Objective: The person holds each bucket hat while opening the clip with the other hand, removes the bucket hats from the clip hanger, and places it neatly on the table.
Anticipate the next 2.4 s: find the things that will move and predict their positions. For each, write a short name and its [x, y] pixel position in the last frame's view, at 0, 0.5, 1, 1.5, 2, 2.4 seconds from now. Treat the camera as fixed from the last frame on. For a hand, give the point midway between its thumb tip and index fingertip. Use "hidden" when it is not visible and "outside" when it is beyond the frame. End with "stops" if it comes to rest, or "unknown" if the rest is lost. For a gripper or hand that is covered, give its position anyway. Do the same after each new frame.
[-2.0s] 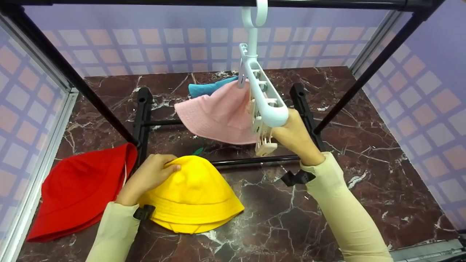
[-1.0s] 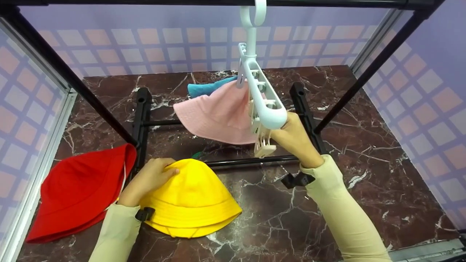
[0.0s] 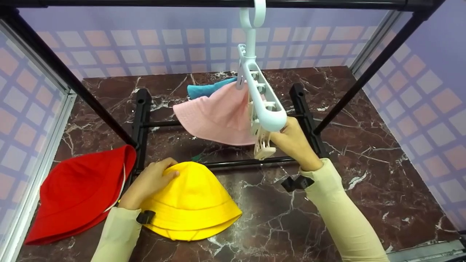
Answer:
left hand: [176, 167] [174, 167] [170, 162] [175, 144] [182, 114] [194, 98]
right hand: [262, 123] [261, 126] [261, 126] [264, 120] [265, 109] [269, 93]

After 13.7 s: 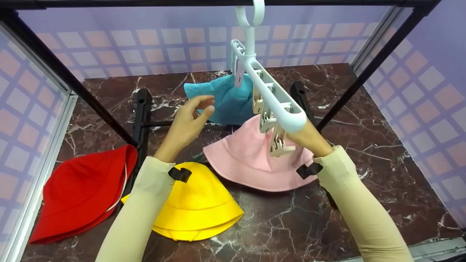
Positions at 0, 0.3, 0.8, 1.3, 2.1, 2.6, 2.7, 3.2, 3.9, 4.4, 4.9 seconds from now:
pink bucket hat: [256, 157] [260, 162] [265, 167] [264, 168] [269, 172] [271, 177] [271, 178] [277, 186] [281, 192] stops
left hand: [212, 99] [210, 104] [209, 108] [205, 113] [204, 116] [202, 117] [203, 117] [203, 119] [202, 125] [202, 125] [201, 120]
right hand: [276, 113] [278, 112] [280, 117] [280, 124] [283, 129] [285, 141] [285, 141] [287, 146] [286, 148] [287, 146] [288, 135]

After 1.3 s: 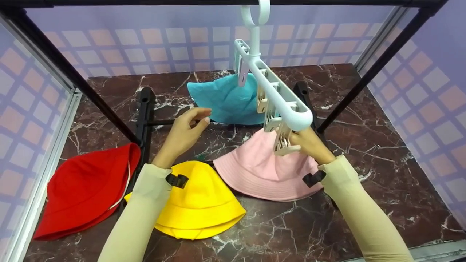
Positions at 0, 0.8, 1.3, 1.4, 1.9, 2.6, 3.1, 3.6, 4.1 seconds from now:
pink bucket hat: [267, 167] [271, 171] [273, 177] [273, 178] [279, 185] [283, 191] stops
left hand: [208, 112] [207, 115] [205, 116] [206, 116] [206, 118] [205, 124] [205, 124] [204, 119] [204, 109]
right hand: [282, 123] [285, 129] [288, 140] [287, 141] [290, 145] [288, 148] [289, 146] [290, 135] [291, 122]

